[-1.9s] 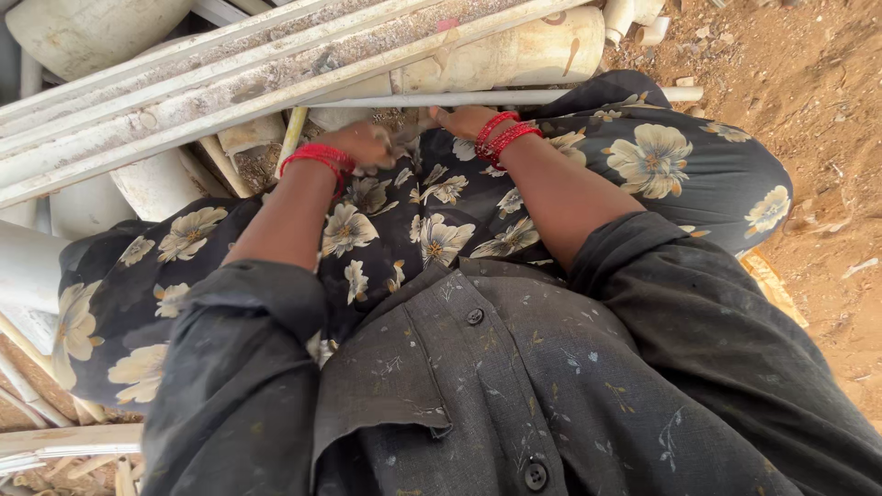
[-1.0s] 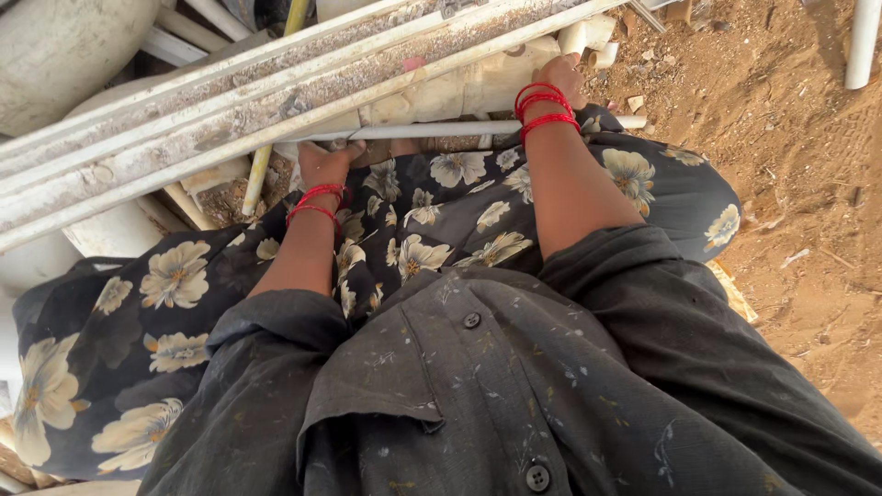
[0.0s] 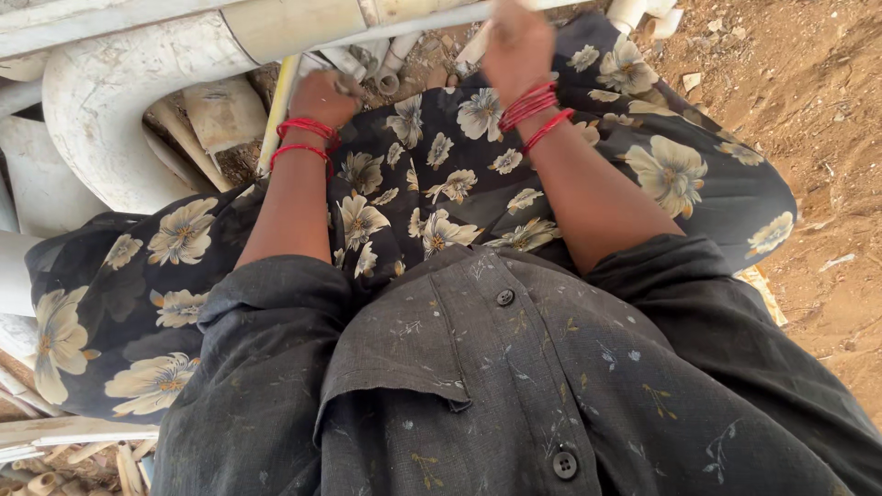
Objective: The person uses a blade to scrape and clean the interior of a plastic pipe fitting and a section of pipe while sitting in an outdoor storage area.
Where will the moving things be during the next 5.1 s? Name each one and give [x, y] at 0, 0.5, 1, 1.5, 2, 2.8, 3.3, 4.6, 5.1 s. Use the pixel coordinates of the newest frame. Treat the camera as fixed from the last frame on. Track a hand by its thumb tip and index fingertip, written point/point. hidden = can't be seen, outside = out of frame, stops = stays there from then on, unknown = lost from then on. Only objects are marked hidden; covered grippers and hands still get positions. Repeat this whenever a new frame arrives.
small metal blade: [350, 87] hidden hidden hidden hidden [282, 62] [298, 55] [300, 34] [311, 43]
thin straight white pipe: [462, 17] [571, 88] stops
left hand: [364, 105]/[360, 93] [407, 123]/[401, 107] [390, 145]/[386, 137] [367, 94]/[371, 46] [369, 91]/[375, 67] [322, 90]/outside [332, 87]/outside [322, 81]/outside [326, 82]/outside
right hand: [507, 30]/[506, 27] [480, 81]/[488, 71] [463, 58]/[482, 79] [460, 92]/[471, 91] [446, 86]/[456, 72] outside outside outside outside

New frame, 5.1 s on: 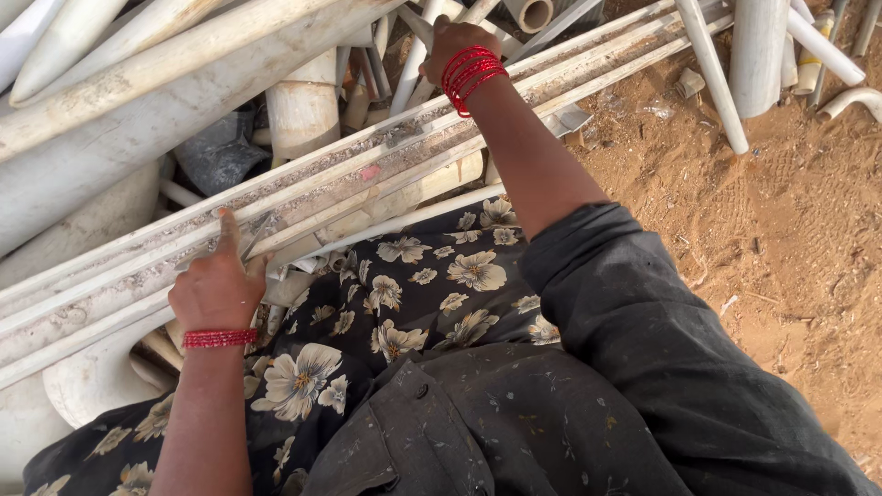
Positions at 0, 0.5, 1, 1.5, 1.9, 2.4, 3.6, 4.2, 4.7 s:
small metal blade: [255, 237] [228, 241] [228, 236] [225, 245] [199, 236] [212, 239] [409, 197] [399, 186] [400, 190]
thin grey pipe with socket end: [420, 25] [430, 71] stops
thin cream pipe: [487, 19] [487, 19] [487, 19] [546, 29] [534, 6] [526, 22] [475, 27] stops
left hand: [271, 259]/[226, 212] [250, 263]/[205, 211] [251, 262]/[209, 209] [249, 245]/[220, 216] [228, 246]/[193, 229] [234, 241]/[205, 209] [411, 209]/[394, 182] [401, 207]/[381, 177] [398, 211]/[380, 180]
right hand: [426, 69]/[449, 31] outside [505, 2]/[489, 22] [540, 4]/[525, 21] [532, 9]/[537, 8] [507, 73]/[526, 67] outside outside outside

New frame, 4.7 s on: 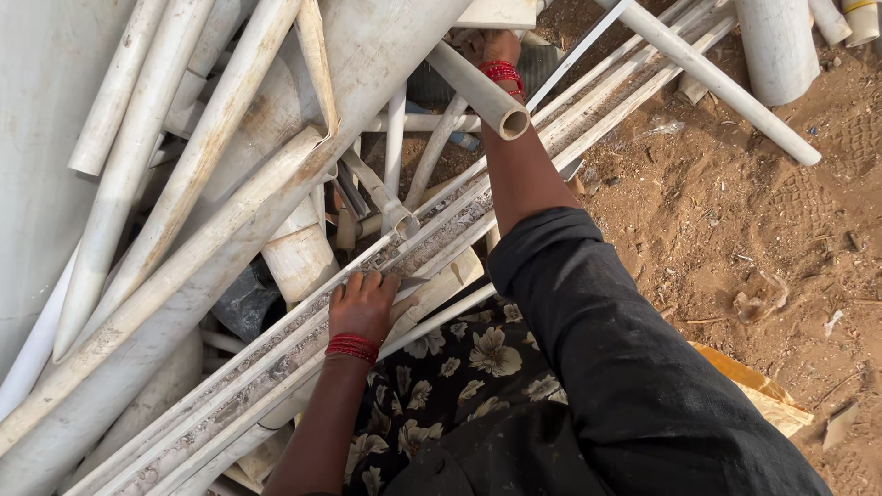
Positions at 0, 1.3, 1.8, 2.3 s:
large wide grey pipe: [248, 227] [242, 203] [287, 207] [297, 193]
left hand: [415, 300]/[391, 280] [409, 295]/[392, 275] [386, 289]/[388, 274] [406, 298]/[389, 274]
right hand: [497, 2]/[487, 6] outside outside [406, 42]/[410, 18]

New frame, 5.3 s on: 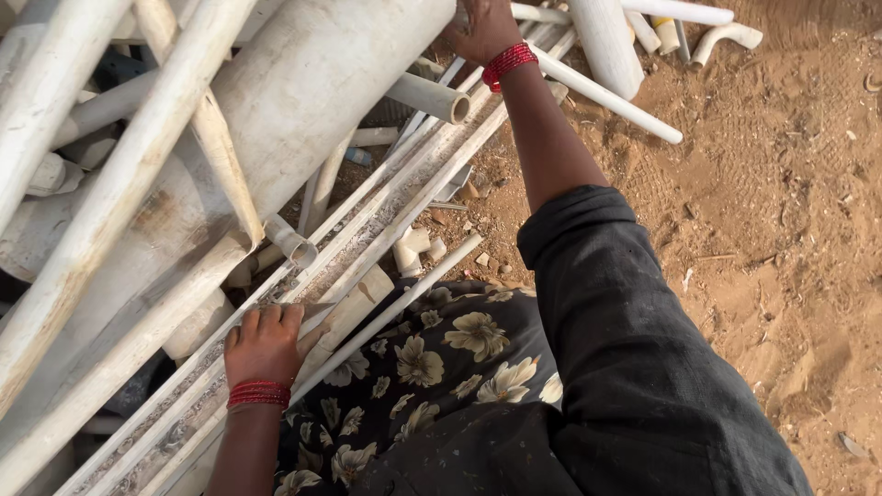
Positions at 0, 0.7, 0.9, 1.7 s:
small metal blade: [316, 310] [338, 301] [342, 297] [337, 281]
large wide grey pipe: [179, 227] [230, 245] [230, 245] [158, 228]
long slim white pipe: [661, 7] outside outside [466, 33]
left hand: [325, 330]/[293, 311] [329, 322]/[317, 297] [341, 322]/[321, 301] [328, 312]/[313, 294]
right hand: [450, 36]/outside outside outside [300, 111]/[315, 96]

